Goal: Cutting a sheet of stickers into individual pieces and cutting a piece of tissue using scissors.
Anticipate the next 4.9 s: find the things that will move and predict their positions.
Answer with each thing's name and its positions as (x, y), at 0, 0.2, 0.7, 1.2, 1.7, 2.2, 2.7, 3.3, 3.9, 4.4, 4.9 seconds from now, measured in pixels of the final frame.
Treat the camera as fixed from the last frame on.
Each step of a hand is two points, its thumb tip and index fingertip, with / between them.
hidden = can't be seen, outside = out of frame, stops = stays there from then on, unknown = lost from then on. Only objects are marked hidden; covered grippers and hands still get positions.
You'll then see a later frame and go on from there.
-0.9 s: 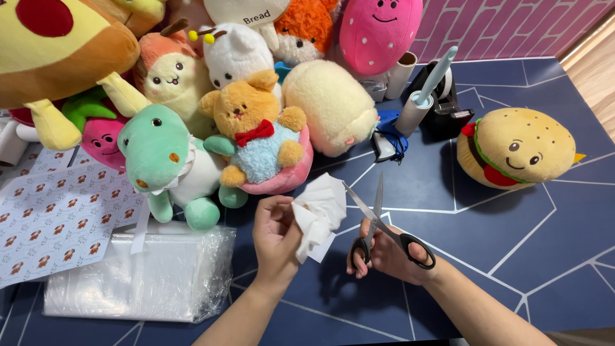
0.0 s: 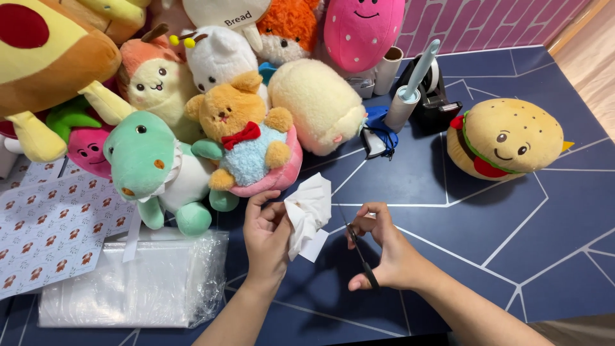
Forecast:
black-handled scissors: (357, 244) (343, 268) (357, 257) (370, 215) (379, 197) (403, 173) (410, 174) (362, 227) (356, 244) (388, 218) (355, 199)
crumpled white tissue: (307, 211) (322, 219) (356, 247) (316, 220) (312, 222) (288, 236) (294, 203) (308, 207) (325, 252) (265, 208) (306, 219)
left hand: (293, 209)/(277, 195) (311, 215)/(293, 197) (343, 250)/(348, 226) (291, 208)/(285, 193) (284, 206)/(281, 195) (271, 219)/(277, 203) (283, 205)/(261, 188) (298, 214)/(286, 198) (329, 240)/(323, 222) (265, 197)/(255, 191) (299, 205)/(301, 198)
right hand: (350, 287)/(359, 220) (373, 321)/(357, 259) (410, 288)/(334, 281) (365, 265)/(358, 220) (369, 232)/(381, 207) (399, 196)/(396, 192) (392, 202)/(401, 198) (401, 236)/(385, 249) (395, 247)/(382, 257) (416, 245)/(398, 225) (365, 218)/(392, 213)

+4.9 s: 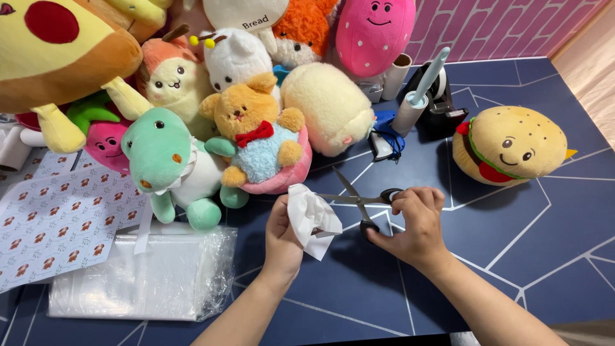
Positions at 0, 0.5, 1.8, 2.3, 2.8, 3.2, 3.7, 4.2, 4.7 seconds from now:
black-handled scissors: (359, 201) (343, 214) (342, 205) (345, 196) (356, 195) (344, 199) (351, 205) stops
crumpled white tissue: (311, 219) (320, 232) (324, 231) (344, 242) (326, 223) (329, 223) (356, 223) (356, 214) (350, 222)
left hand: (305, 205)/(306, 199) (329, 224)/(299, 194) (336, 228)/(308, 193) (350, 235)/(312, 189) (331, 226)/(316, 210) (333, 219)/(331, 215) (345, 218)/(347, 216) (347, 221)/(348, 212) (342, 220)/(343, 223)
right hand: (369, 221)/(396, 216) (352, 233)/(375, 224) (381, 211)/(380, 215) (384, 213)/(390, 219) (398, 208)/(412, 219) (386, 213)/(401, 224) (385, 208)/(393, 214) (384, 204)/(382, 194) (381, 209)/(382, 202)

